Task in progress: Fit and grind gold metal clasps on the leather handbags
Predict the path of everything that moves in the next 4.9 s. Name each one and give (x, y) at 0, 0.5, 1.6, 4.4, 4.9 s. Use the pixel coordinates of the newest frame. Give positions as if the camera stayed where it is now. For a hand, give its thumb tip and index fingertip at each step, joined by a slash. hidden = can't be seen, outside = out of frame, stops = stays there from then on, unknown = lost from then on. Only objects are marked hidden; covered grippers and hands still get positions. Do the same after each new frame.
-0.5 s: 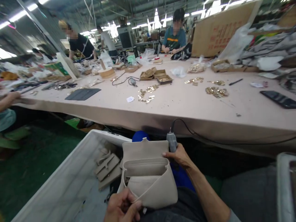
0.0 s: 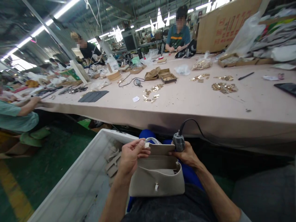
beige leather handbag: (157, 175) (160, 171) (160, 161) hidden (161, 163)
gray corded rotary tool: (179, 142) (178, 141) (186, 136) (213, 101) (213, 101)
left hand: (145, 142)/(145, 140) (155, 144)/(154, 143) (156, 144)/(154, 143) unknown
right hand: (170, 154)/(172, 148) (171, 153)/(174, 148) (179, 141)/(181, 141) unknown

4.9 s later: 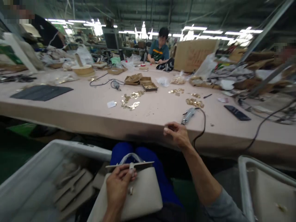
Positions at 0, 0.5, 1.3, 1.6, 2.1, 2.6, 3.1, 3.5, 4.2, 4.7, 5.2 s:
beige leather handbag: (136, 192) (131, 196) (130, 199) (132, 200) (140, 201) (138, 206) (136, 209) (134, 210) (133, 211) (134, 210) (134, 213)
gold metal clasp: (166, 127) (137, 173) (145, 150) (142, 148) (143, 151) (138, 170) (135, 175) (133, 177) (132, 177) (133, 177) (135, 182)
left hand: (134, 170)/(128, 168) (133, 174)/(130, 173) (139, 181)/(134, 172) (145, 178)/(146, 184) (133, 157)/(131, 163) (137, 173)/(136, 173) (136, 179)/(136, 175) (134, 183)/(136, 176) (133, 177)/(134, 178) (134, 175)/(134, 178) (137, 178)/(135, 182)
right hand: (165, 129)/(165, 126) (139, 171)/(139, 169) (148, 150)/(147, 148) (146, 148)/(144, 146) (146, 150)/(145, 151) (140, 168)/(142, 165) (135, 170)/(134, 170) (133, 174)/(131, 174) (132, 182)/(131, 170) (133, 184)/(134, 173) (134, 188)/(136, 180)

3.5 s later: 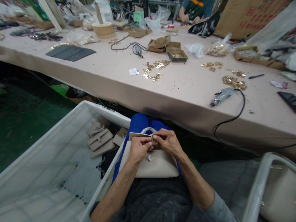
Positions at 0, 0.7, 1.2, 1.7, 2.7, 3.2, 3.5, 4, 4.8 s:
right hand: (154, 137)/(152, 137) (152, 142)/(151, 134) (153, 144)/(154, 137) (153, 147)/(155, 142) (153, 148)/(155, 145) (153, 148)/(155, 144) (155, 148)/(156, 144) (155, 149)/(157, 145) (155, 147)/(153, 144)

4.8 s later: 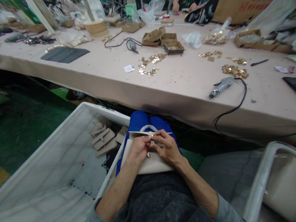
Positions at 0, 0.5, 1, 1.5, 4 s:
gold metal clasp: (152, 138) (153, 133) (154, 131) (154, 129) hidden
left hand: (153, 137)/(151, 137) (150, 132)/(151, 137) (155, 133)/(155, 128) (156, 129)/(156, 130) unknown
right hand: (153, 143)/(151, 140) (156, 128)/(155, 133) (155, 126)/(156, 132) (155, 124)/(158, 132) (158, 87)/(159, 86)

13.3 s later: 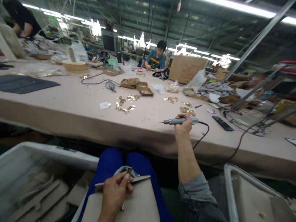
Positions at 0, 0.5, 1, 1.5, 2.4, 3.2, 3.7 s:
beige leather handbag: (129, 202) (125, 218) (124, 219) (124, 219) (124, 220) (127, 220) (129, 219)
gray corded rotary tool: (181, 121) (163, 157) (158, 159) (154, 162) (136, 167) (177, 159) (178, 158)
gold metal clasp: (129, 171) (131, 176) (130, 175) (130, 176) (128, 180) (129, 175) (128, 173)
left hand: (132, 171)/(133, 177) (132, 178)/(135, 183) (132, 178)/(134, 184) (131, 178)/(134, 184) (129, 181)/(131, 188) (131, 175)/(134, 182) (130, 174)/(133, 181)
right hand: (186, 113)/(187, 116) (162, 145)/(165, 147) (156, 147)/(158, 148) (149, 150)/(151, 153) (115, 183)/(124, 175) (168, 150)/(172, 150) (175, 148)/(177, 147)

